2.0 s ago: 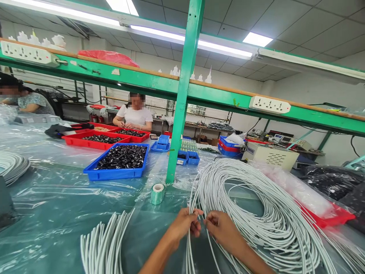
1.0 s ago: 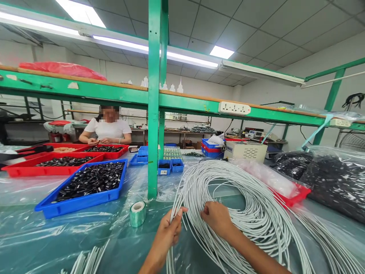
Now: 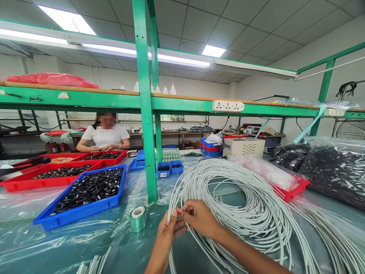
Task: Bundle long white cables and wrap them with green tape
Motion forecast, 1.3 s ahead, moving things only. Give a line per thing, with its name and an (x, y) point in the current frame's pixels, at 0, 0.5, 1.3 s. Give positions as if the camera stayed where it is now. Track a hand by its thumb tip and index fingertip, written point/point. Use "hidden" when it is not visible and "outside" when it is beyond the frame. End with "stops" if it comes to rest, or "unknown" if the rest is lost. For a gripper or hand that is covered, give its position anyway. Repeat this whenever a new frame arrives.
bundle of long white cables: (172, 217) (173, 218) (169, 224)
left hand: (178, 209)/(182, 211) (178, 208)/(182, 211) (178, 209)/(177, 219)
right hand: (183, 216)/(183, 217) (182, 178)/(180, 182) (199, 185)/(201, 189)

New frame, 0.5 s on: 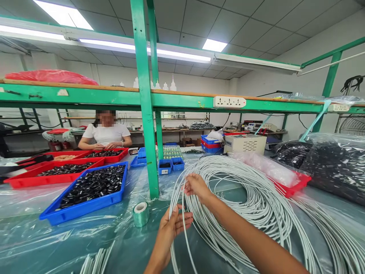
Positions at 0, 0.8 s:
left hand: (179, 203)/(183, 206) (179, 204)/(178, 214)
right hand: (183, 174)/(180, 179) (199, 181)/(202, 185)

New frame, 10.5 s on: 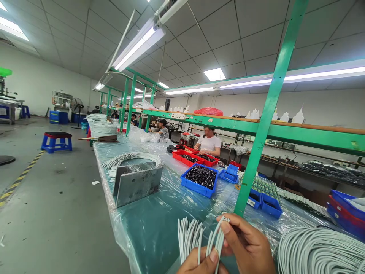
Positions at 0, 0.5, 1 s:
right hand: (222, 222)/(216, 220) (222, 236)/(218, 246) (223, 233)/(217, 238)

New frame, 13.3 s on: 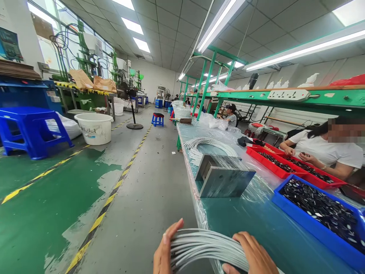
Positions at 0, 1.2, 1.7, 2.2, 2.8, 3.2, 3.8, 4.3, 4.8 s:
bundle of long white cables: (208, 247) (202, 250) (203, 250) (202, 250) (204, 250) (205, 249) (202, 249) (202, 253) (212, 255)

